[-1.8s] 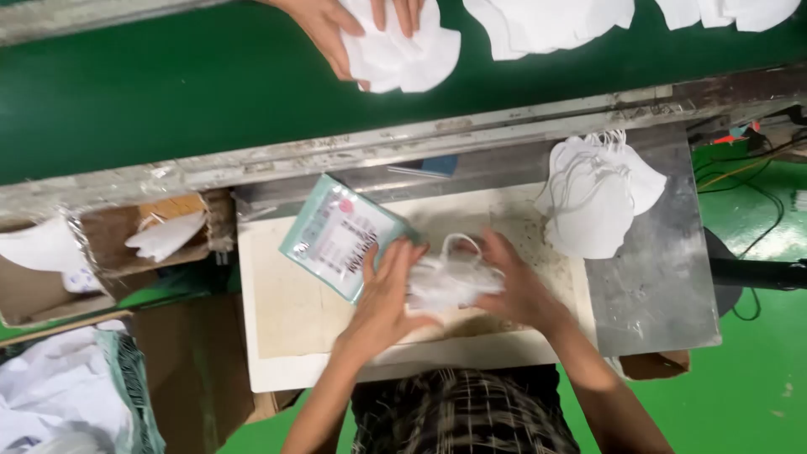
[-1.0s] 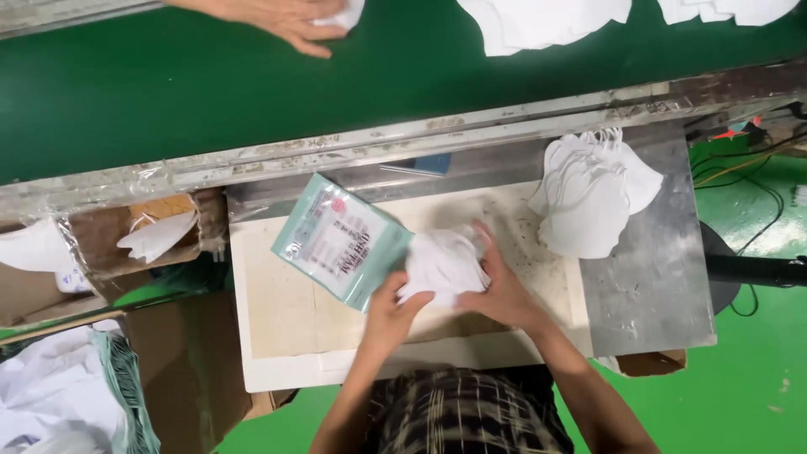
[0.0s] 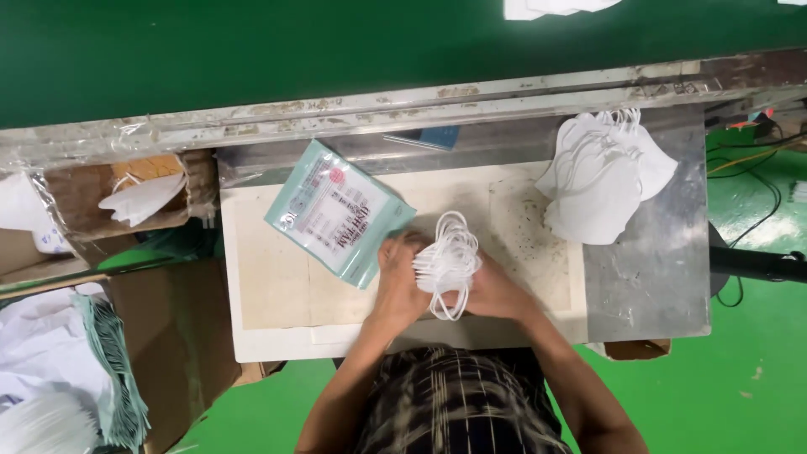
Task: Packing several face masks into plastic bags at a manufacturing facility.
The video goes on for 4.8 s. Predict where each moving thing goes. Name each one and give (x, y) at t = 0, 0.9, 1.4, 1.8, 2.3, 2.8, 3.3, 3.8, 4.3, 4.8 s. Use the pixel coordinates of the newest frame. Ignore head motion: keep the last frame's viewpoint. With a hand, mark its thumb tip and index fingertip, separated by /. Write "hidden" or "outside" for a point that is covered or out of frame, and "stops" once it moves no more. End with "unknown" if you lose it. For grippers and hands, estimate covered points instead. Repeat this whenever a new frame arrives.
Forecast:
stack of white face masks: (446, 265) (396, 264) (431, 280) (396, 250) (390, 265) (389, 326) (395, 296) (418, 290) hidden hidden
green-edged plastic mask bag: (338, 213) (316, 210) (360, 218) (302, 256) (349, 278) (376, 332) (377, 302) (397, 295) hidden hidden
stack of white face masks: (557, 8) (557, 8) (557, 8) (557, 8) (557, 8) (557, 8) (557, 8) (557, 8) (557, 8) outside
left hand: (433, 278)/(424, 245) (361, 271)/(359, 263) (416, 298)/(403, 279) (389, 275)/(379, 251) (439, 336)/(451, 344) (381, 292)/(383, 276) (368, 281)/(370, 266) (378, 280)/(387, 262) (30, 114)/(63, 84) outside
right hand: (443, 293)/(445, 239) (413, 246)/(408, 238) (439, 257)/(431, 249) (427, 254)/(427, 218) (435, 271)/(428, 255) (428, 305)/(415, 285) (448, 260)/(448, 254) (445, 267)/(442, 259) (471, 241)/(469, 221) outside

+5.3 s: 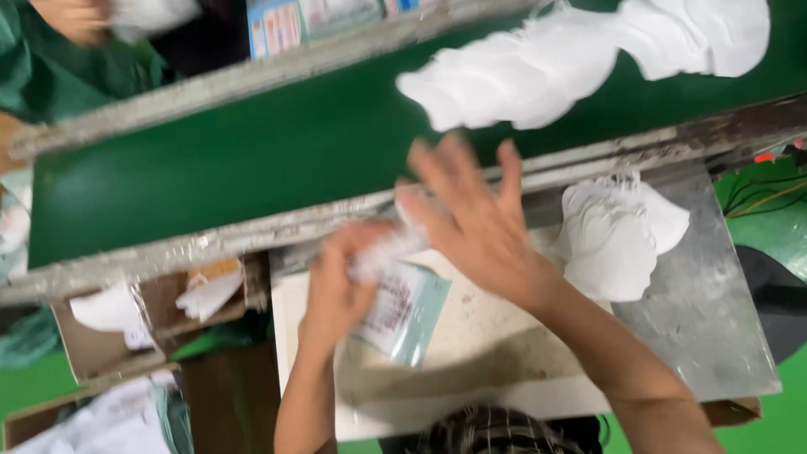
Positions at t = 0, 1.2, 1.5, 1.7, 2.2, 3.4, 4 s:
stack of white face masks: (388, 250) (464, 329) outside (456, 412) (446, 324) (419, 348) (388, 358)
green-edged plastic mask bag: (397, 311) (397, 311) (397, 311) (397, 311) (397, 311) (397, 311) (311, 318)
left hand: (380, 261)/(370, 232) (480, 370)/(428, 298) (437, 392)/(430, 368) (433, 409)/(429, 386) (445, 352)/(426, 332) (367, 349)/(364, 339) (367, 365)/(364, 358)
right hand: (429, 226)/(405, 190) (475, 347)/(479, 278) (517, 317)/(509, 268) (532, 301)/(504, 272) (471, 348)/(481, 276) (436, 326)/(430, 311) (412, 339)/(408, 332)

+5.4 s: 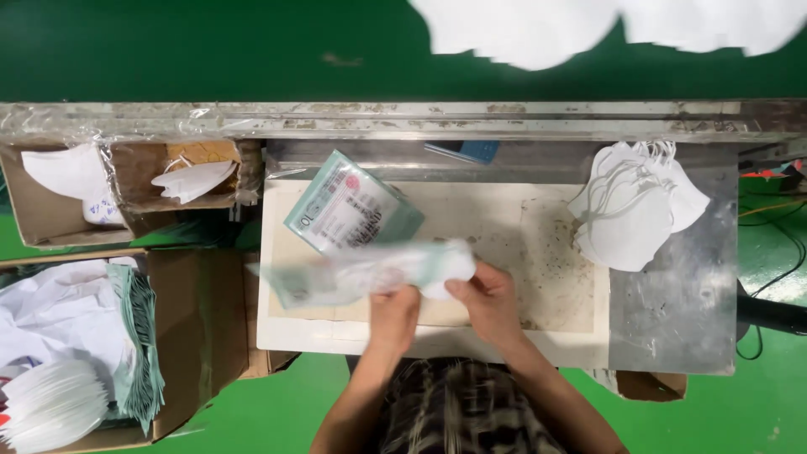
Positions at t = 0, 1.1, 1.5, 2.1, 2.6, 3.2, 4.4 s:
stack of white face masks: (422, 270) (424, 299) (446, 296) hidden hidden hidden hidden
green-edged plastic mask bag: (359, 274) (424, 297) (425, 311) outside hidden hidden hidden
stack of white face masks: (517, 29) (517, 29) (517, 29) (517, 29) outside (480, 256) (478, 300)
left hand: (415, 285)/(410, 264) (388, 275)/(391, 271) (435, 297)/(428, 263) (35, 226)/(52, 174) outside (455, 291)/(454, 212) (440, 310)/(438, 287)
right hand: (453, 278)/(447, 253) (474, 277)/(474, 259) (472, 277)/(472, 272) (519, 236)/(526, 193) (488, 22)/outside (493, 261)/(515, 190) (528, 232)/(528, 195)

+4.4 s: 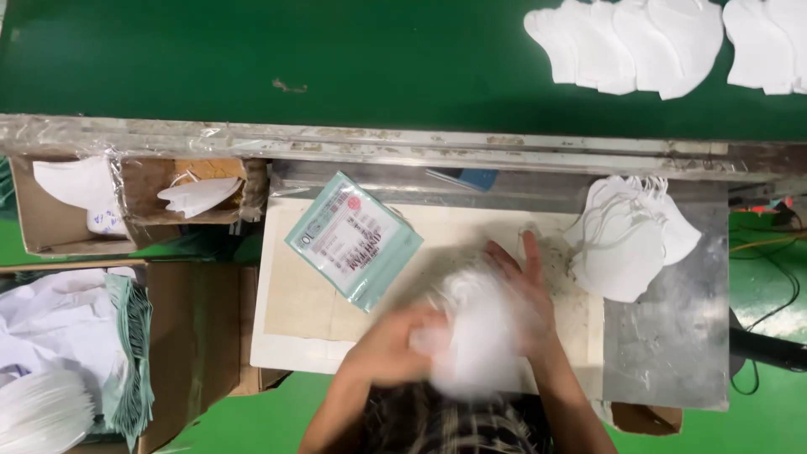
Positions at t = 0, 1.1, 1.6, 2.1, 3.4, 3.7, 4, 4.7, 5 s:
stack of white face masks: (477, 334) (457, 291) (405, 296) (448, 308) hidden (425, 330) (436, 336) hidden hidden
green-edged plastic mask bag: (353, 240) (353, 240) (351, 241) (417, 241) (438, 338) (425, 319) (433, 326) hidden hidden
stack of white face masks: (767, 44) (767, 44) (767, 44) (767, 44) (767, 44) (767, 44) (767, 44) (767, 44) (644, 29)
left hand: (439, 344)/(438, 321) (383, 285)/(380, 274) (370, 310)/(369, 289) (424, 321)/(406, 293) (421, 347)/(419, 341) (383, 316)/(383, 300) (399, 318)/(402, 304) (243, 224)/(249, 225) (361, 167)/(363, 145)
right hand: (525, 268)/(525, 231) (474, 283)/(470, 272) (417, 279)/(412, 272) (461, 289)/(454, 281) (435, 350)/(425, 342) (470, 316)/(469, 303) (469, 319)/(473, 304) (726, 115)/(745, 101) (730, 48)/(735, 52)

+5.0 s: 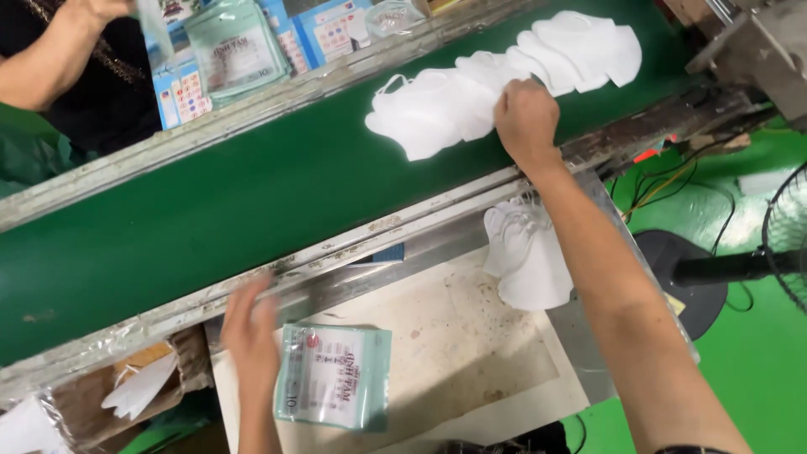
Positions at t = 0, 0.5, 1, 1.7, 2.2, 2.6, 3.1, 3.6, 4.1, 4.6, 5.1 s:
stack of white face masks: (441, 107) (410, 122) (408, 348) (424, 354) (423, 432) (413, 365) (424, 371) (423, 368) (396, 406) (430, 391) (387, 369)
green-edged plastic mask bag: (333, 376) (333, 376) (333, 376) (333, 376) (333, 376) (333, 376) (333, 376) (333, 376) (325, 367) (373, 344) (309, 381)
left hand: (271, 300)/(269, 279) (395, 120)/(364, 107) (408, 425)/(374, 312) (444, 388)/(396, 326) outside/(390, 426) (394, 393)/(385, 387) (415, 383)/(394, 360) (363, 416)/(354, 406) (365, 431)/(359, 415) (395, 421)/(395, 415) (375, 402)/(364, 386)
right hand: (504, 95)/(509, 97) (436, 149)/(438, 141) (448, 327)/(416, 288) (421, 372)/(423, 301) (462, 335)/(444, 310) (438, 382)/(435, 324) (424, 399)/(414, 332) (429, 353)/(420, 348) (396, 385)/(391, 381) (437, 367)/(427, 362) (401, 390)/(391, 365)

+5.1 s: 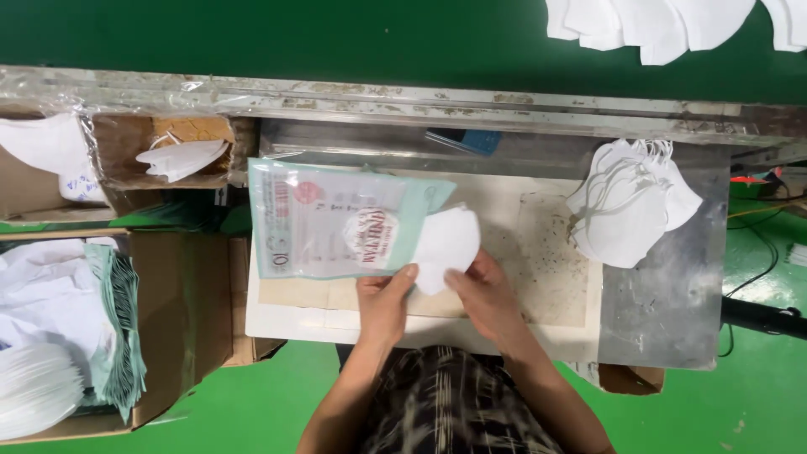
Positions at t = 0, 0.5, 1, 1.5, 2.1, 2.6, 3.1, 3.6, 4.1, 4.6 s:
stack of white face masks: (429, 246) (428, 263) (418, 283) (431, 293) (456, 295) (406, 302) hidden hidden hidden hidden
green-edged plastic mask bag: (343, 221) (384, 265) (421, 273) (430, 285) (449, 291) (404, 282) hidden hidden hidden hidden
bundle of empty plastic bags: hidden hidden hidden hidden hidden hidden (140, 306) (136, 346) (100, 336) (273, 394)
left hand: (408, 270)/(401, 251) (447, 334)/(444, 298) (394, 267)/(394, 248) (412, 280)/(410, 262) (425, 291)/(437, 268) (348, 253)/(364, 256) (162, 335)/(128, 331) (129, 351)/(119, 351) (95, 388)/(70, 364) (249, 408)/(248, 381)
right hand: (447, 273)/(444, 246) (462, 274)/(457, 261) (473, 261)/(476, 251) (465, 277)/(471, 265) (474, 281)/(482, 280) (468, 239)/(459, 191) (492, 176)/(472, 165) (389, 225)/(367, 210) (147, 362)/(123, 344) (212, 200)/(207, 202)

